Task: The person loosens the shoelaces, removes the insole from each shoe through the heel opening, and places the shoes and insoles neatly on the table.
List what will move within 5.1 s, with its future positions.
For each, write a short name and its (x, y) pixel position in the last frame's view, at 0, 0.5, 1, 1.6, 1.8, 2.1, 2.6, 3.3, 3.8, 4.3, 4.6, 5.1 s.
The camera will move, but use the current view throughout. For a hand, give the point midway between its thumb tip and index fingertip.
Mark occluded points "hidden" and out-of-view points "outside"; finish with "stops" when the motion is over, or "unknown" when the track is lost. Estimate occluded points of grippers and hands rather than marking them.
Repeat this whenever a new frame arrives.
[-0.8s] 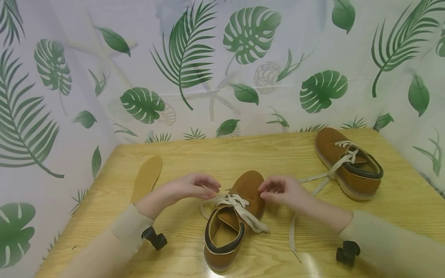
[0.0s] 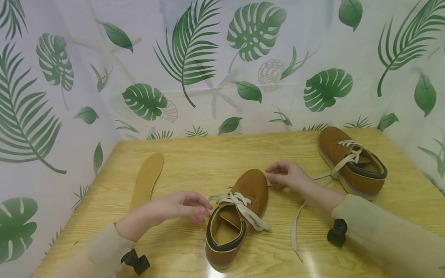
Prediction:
brown lace-up shoe: (237, 216) (237, 217) (235, 214) (237, 205) (238, 203) (242, 202) (246, 203) stops
left hand: (217, 204) (225, 217) (221, 211) (216, 191) (217, 187) (220, 182) (225, 180) (219, 180) (215, 185) stops
right hand: (269, 171) (265, 170) (267, 171) (280, 179) (285, 182) (291, 188) (296, 194) (296, 197) (298, 195) (292, 189) (286, 190) (285, 193)

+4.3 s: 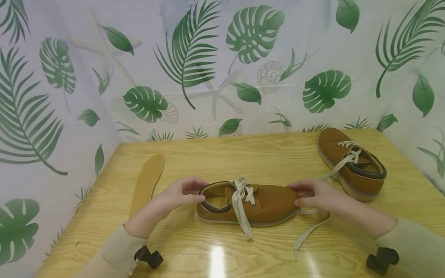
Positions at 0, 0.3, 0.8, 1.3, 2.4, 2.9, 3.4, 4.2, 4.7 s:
left hand: (215, 187) (215, 187) (216, 187) (215, 187) (223, 178) (236, 165) (249, 168) (246, 183) (247, 181)
right hand: (291, 190) (285, 190) (285, 193) stops

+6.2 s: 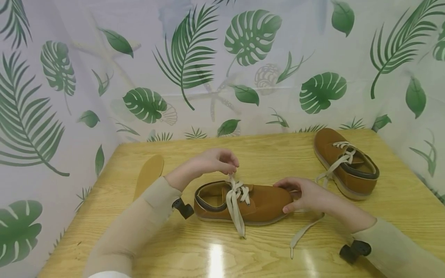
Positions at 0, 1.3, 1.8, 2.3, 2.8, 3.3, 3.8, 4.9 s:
cream shoelace: (234, 190) (233, 189) (232, 188) (232, 186) (233, 185) (232, 185) (230, 186) (226, 184)
left hand: (242, 167) (242, 170) (244, 168) (245, 163) (244, 157) (233, 151) (229, 152) (210, 155)

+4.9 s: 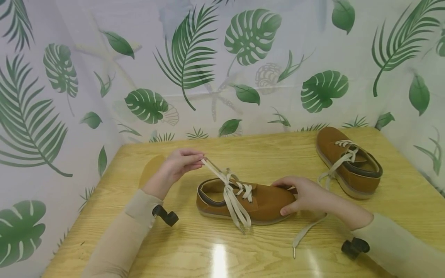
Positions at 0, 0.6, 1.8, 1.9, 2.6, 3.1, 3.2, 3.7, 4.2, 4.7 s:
cream shoelace: (227, 184) (225, 182) (217, 183) (217, 183) (215, 185) (216, 184) (216, 184) (218, 185) (218, 185) (221, 186)
left hand: (212, 155) (190, 147) (151, 146) (149, 146) (126, 153) (133, 146) (137, 142) (159, 138) (181, 146) (198, 166)

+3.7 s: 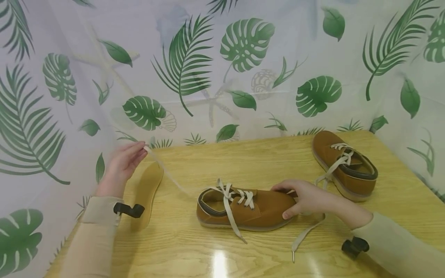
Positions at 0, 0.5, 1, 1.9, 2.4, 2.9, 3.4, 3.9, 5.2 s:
cream shoelace: (216, 189) (216, 190) (219, 190) (220, 190) (224, 192) (227, 197) stops
left hand: (157, 143) (179, 151) (196, 171) (197, 178) (221, 176) (236, 187) (235, 194) stops

